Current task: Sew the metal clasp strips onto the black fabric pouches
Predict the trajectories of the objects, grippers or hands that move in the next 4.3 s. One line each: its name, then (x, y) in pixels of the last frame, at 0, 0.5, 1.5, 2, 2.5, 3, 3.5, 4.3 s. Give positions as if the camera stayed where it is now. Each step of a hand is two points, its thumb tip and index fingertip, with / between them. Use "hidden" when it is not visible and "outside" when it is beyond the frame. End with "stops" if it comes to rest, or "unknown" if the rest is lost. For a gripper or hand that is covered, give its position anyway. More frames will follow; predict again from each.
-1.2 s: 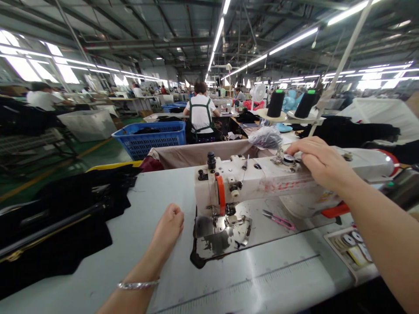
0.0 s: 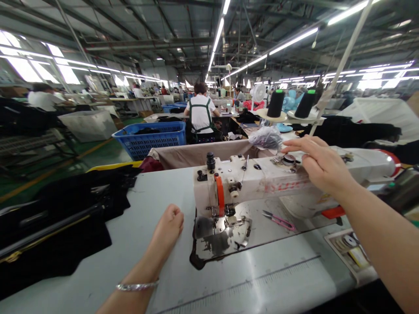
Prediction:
right hand: (306, 156)/(285, 144) (272, 255)/(272, 266) (265, 247)/(266, 256) stops

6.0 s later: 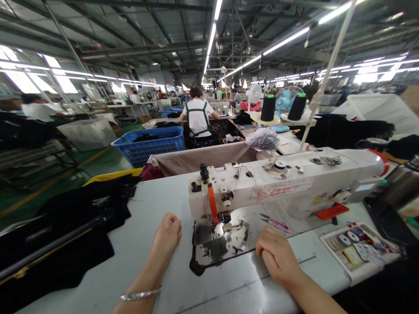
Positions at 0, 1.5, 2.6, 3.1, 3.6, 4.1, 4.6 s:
left hand: (182, 222)/(177, 224) (182, 223)/(177, 224) (182, 222)/(176, 224) (178, 244)/(170, 247) (221, 306)/(234, 277) (216, 242)/(218, 244) (216, 241)/(220, 242)
right hand: (263, 249)/(263, 258) (262, 248)/(263, 259) (267, 249)/(265, 261) (234, 273)/(227, 275) (222, 292)/(229, 309) (280, 222)/(276, 217) (230, 241)/(235, 235)

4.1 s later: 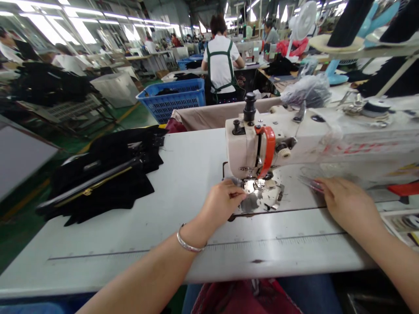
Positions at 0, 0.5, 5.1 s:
pink thread snips: (319, 187) hidden (307, 191)
right hand: (323, 188)/(315, 182) (260, 197)/(265, 193) unknown

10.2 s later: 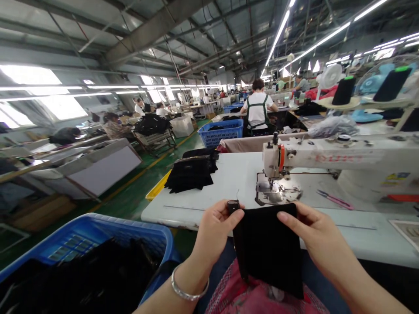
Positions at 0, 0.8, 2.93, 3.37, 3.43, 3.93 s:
black fabric pouch with clasp strip: (267, 247) (222, 193) (192, 227) (220, 201) (225, 198) (229, 200)
left hand: (245, 212)/(243, 207) (201, 177)/(201, 179) (156, 177)/(183, 190) (178, 168)/(209, 167) (185, 173)/(213, 173) (205, 186)/(211, 185)
right hand: (279, 215)/(278, 218) (239, 212)/(240, 217) unknown

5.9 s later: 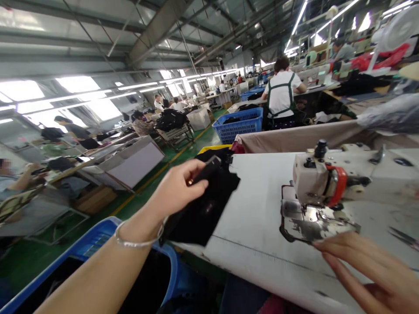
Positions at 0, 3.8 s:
black fabric pouch with clasp strip: (202, 206) (272, 219)
left hand: (207, 183)/(208, 177) (298, 194)/(296, 192)
right hand: (329, 264)/(316, 249) (304, 229)/(293, 215)

